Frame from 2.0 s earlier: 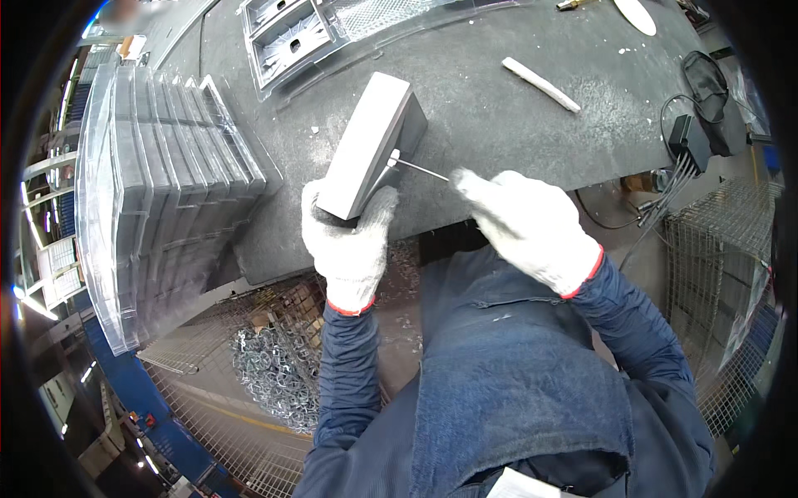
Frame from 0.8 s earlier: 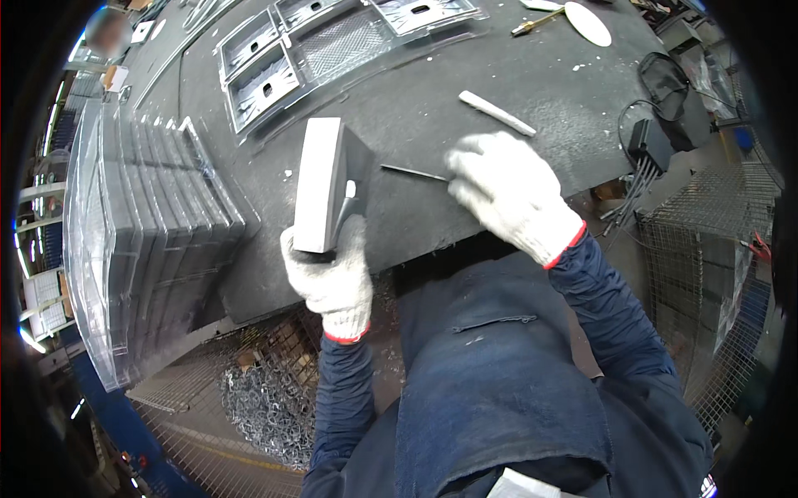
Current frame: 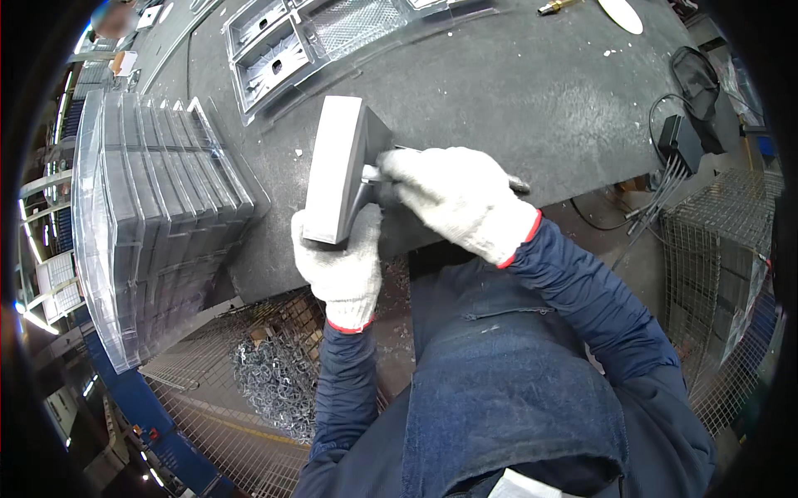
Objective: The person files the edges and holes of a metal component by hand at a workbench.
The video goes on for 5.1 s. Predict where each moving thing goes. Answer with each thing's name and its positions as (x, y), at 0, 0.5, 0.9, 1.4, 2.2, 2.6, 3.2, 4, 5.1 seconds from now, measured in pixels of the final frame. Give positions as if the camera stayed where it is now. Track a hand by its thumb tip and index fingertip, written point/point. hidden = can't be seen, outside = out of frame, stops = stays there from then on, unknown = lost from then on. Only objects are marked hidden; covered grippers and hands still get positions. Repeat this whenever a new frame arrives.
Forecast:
square metal housing with a center slot: (345, 169) (350, 168) (351, 167) (350, 167) (344, 171) (354, 154) (349, 165) (356, 165) (337, 160)
thin metal hand file: (514, 184) (514, 184) (514, 184) (514, 184) hidden hidden hidden hidden (543, 104)
white rolled sandpaper stick: (380, 176) (381, 183) (379, 174) (380, 181) (375, 176) (369, 183) (366, 183) (362, 184) (487, 201)
left hand: (368, 205)/(326, 203) (376, 208)/(329, 202) (379, 208)/(332, 200) (373, 204)/(332, 203) (361, 196)/(279, 155) (351, 147)/(314, 114) (340, 135)/(306, 99) (338, 140)/(316, 101) (298, 132)/(290, 118)
right hand: (396, 190)/(394, 171) (403, 184)/(406, 179) (399, 164)/(395, 154) (398, 198)/(401, 186) (399, 203)/(390, 187) (398, 190)/(393, 176) (379, 184)/(372, 166) (394, 178)/(391, 160) (513, 201)/(498, 178)

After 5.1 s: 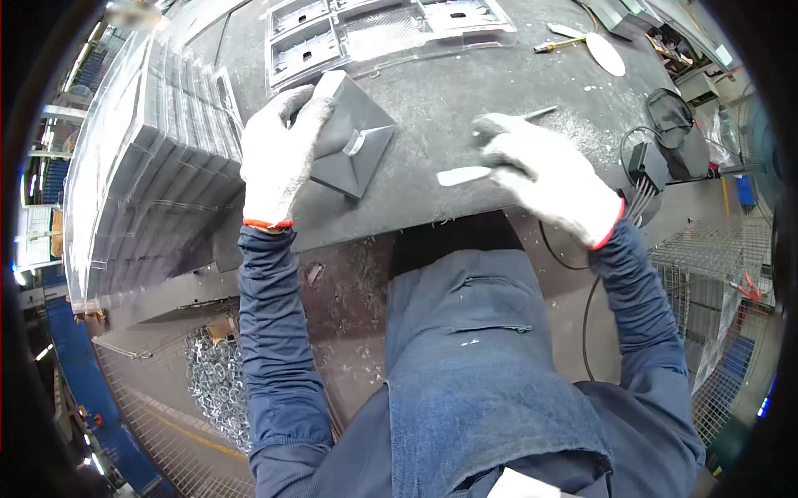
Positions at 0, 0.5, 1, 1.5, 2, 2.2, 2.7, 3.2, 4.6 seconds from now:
square metal housing with a center slot: (347, 134) (365, 130) (382, 153) (390, 162) (391, 164) (392, 160) (379, 157) (357, 134) (365, 151)
thin metal hand file: (526, 117) (494, 70) stops
white rolled sandpaper stick: (474, 174) (388, 155) (405, 170) (422, 186) (416, 170) (412, 180) (417, 178) (402, 168) (389, 160)
left hand: (323, 100)/(314, 92) (323, 117)/(315, 95) (404, 88)/(395, 81) (416, 99)/(402, 88) (413, 98)/(403, 87) (416, 101)/(406, 91) (398, 93)/(369, 63) (361, 157)/(327, 130) (364, 123)/(355, 104)
right hand: (495, 184)/(483, 164) (411, 171)/(401, 152) (400, 177)/(397, 166) (435, 188)/(429, 179) (429, 173)/(425, 166) (428, 179)/(424, 177) (441, 176)/(438, 168) (421, 176)/(413, 152) (414, 182)/(402, 165)

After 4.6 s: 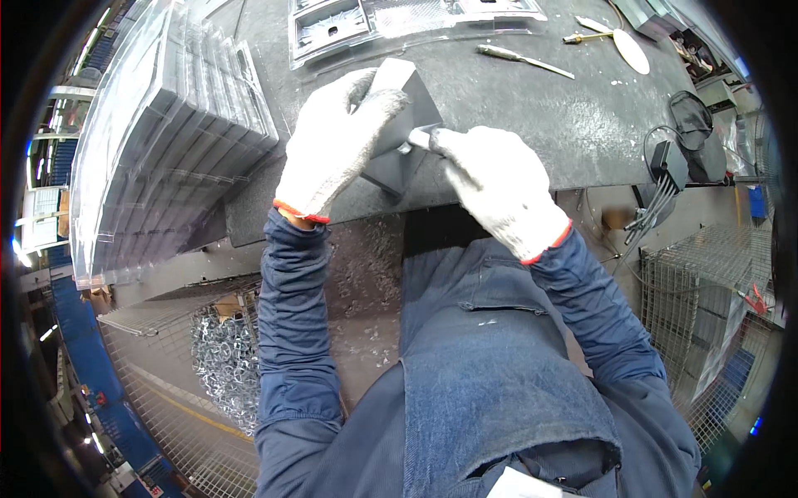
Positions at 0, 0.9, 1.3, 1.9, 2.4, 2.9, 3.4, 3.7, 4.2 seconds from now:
square metal housing with a center slot: (399, 127) (414, 105) (430, 132) (419, 107) (423, 136) (399, 139) (416, 131) (404, 128) (391, 125)
white rolled sandpaper stick: (424, 138) (416, 138) (420, 145) (426, 155) (430, 163) (410, 153) (430, 134) (442, 151) (409, 132)
left hand: (402, 98)/(390, 80) (420, 95)/(405, 67) (435, 129)/(416, 96) (434, 122)/(413, 85) (377, 142)/(328, 96) (408, 69)/(408, 56) (430, 79)/(438, 61) (411, 70)/(425, 56) (390, 61)/(396, 51)
right hand: (448, 162)/(437, 144) (448, 159)/(438, 144) (454, 187)/(452, 175) (441, 159)/(449, 150) (447, 163)/(448, 147) (422, 170)/(425, 153) (445, 159)/(443, 144) (457, 164)/(458, 151) (438, 164)/(428, 146)

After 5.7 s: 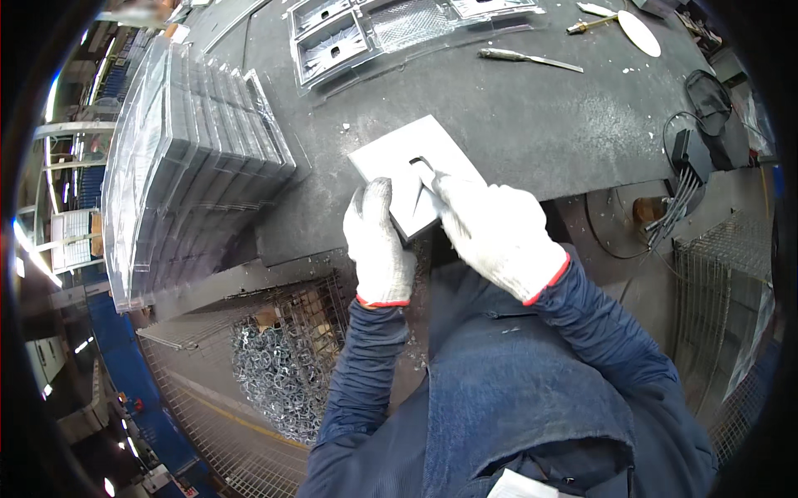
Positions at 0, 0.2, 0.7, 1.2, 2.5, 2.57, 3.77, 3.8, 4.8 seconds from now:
square metal housing with a center slot: (415, 172) (415, 168) (414, 169) (412, 173) (421, 195) (423, 197) (384, 171) (384, 171) (410, 162)
white rolled sandpaper stick: (428, 178) (427, 171) (428, 175) (429, 268) (453, 230) (453, 232) (438, 228) (437, 228) (441, 220)
left hand: (389, 185)/(381, 173) (381, 181)/(384, 170) (380, 191)/(381, 178) (372, 190)/(367, 181) (373, 187)/(387, 175) (383, 193)/(391, 174) (399, 219)/(373, 185) (399, 219)/(373, 186) (411, 210)/(392, 181)
right hand: (456, 203)/(445, 175) (453, 206)/(441, 180) (457, 218)/(445, 192) (467, 278)/(450, 261) (483, 251)/(469, 224) (483, 253)/(468, 227) (461, 237)/(425, 184) (460, 235)/(425, 184) (449, 235)/(420, 178)

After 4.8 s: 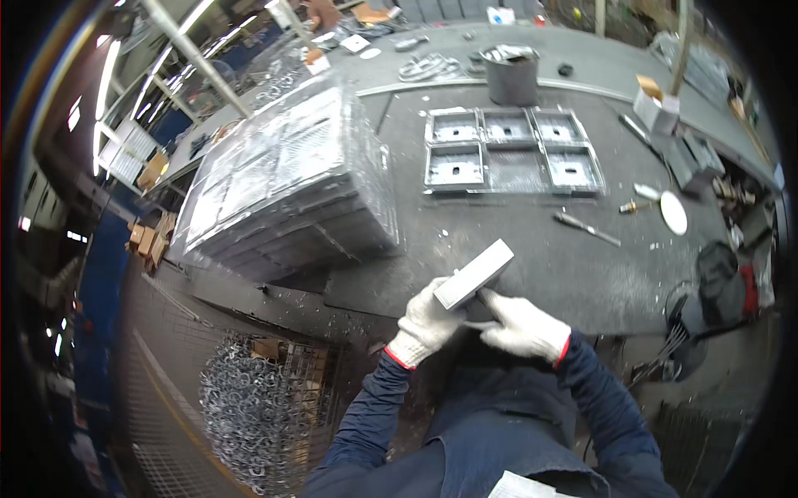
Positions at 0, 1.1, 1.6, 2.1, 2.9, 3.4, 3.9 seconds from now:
square metal housing with a center slot: (475, 275) (224, 148) (222, 164) hidden hidden hidden hidden
square metal housing with a center slot: (454, 168) (454, 168) (454, 168) (454, 168) (476, 218) (459, 231) (434, 270)
thin metal hand file: (587, 228) (587, 228) (587, 228) (587, 228) (587, 228) (571, 225) hidden
white rolled sandpaper stick: (484, 325) (531, 279) (525, 270) (521, 270) (562, 249) (566, 259) (566, 259)
left hand: (461, 311)/(457, 284) (205, 173)/(213, 165) (192, 173)/(199, 164) (484, 145)/(468, 137) (458, 181)/(448, 181) (452, 259)/(431, 231) (429, 304)/(418, 277)
right hand: (489, 336)/(480, 289) (536, 293)/(532, 274) (534, 288)/(529, 267) (528, 294)/(526, 270) (560, 274)/(562, 249) (578, 226)/(580, 218) (573, 259)/(570, 243)

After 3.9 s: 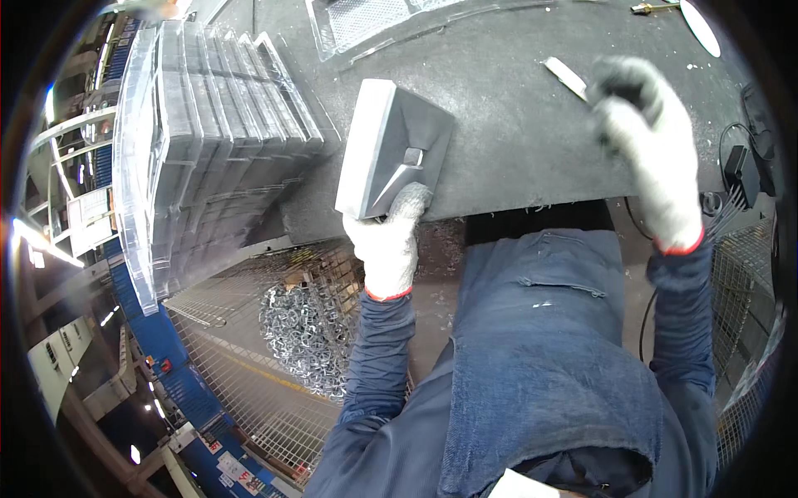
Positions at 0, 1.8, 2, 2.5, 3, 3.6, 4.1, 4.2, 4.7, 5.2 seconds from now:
square metal housing with a center slot: (394, 149) (413, 141) (413, 141) (415, 137) (414, 131) (415, 164) (425, 140) (431, 147) (443, 131) (448, 143)
thin metal hand file: hidden (458, 169) (442, 153) (449, 155) (451, 151) (462, 200) (477, 177) (479, 186) (472, 178) (469, 160)
left hand: (406, 196)/(375, 172) (443, 178)/(406, 165) (440, 180)/(404, 167) (440, 180)/(411, 164) (437, 181)/(399, 154) (387, 116)/(343, 61) (421, 105)/(397, 60) (430, 106)/(412, 67) (456, 114)/(432, 76) (456, 108)/(430, 67)
right hand: (604, 101)/(588, 69) (491, 191)/(475, 159) (485, 190)/(469, 159) (489, 193)/(477, 165) (487, 176)/(470, 151) (497, 229)/(480, 190) (514, 215)/(495, 171) (515, 226)/(496, 185) (511, 213)/(492, 172) (509, 193)/(488, 157)

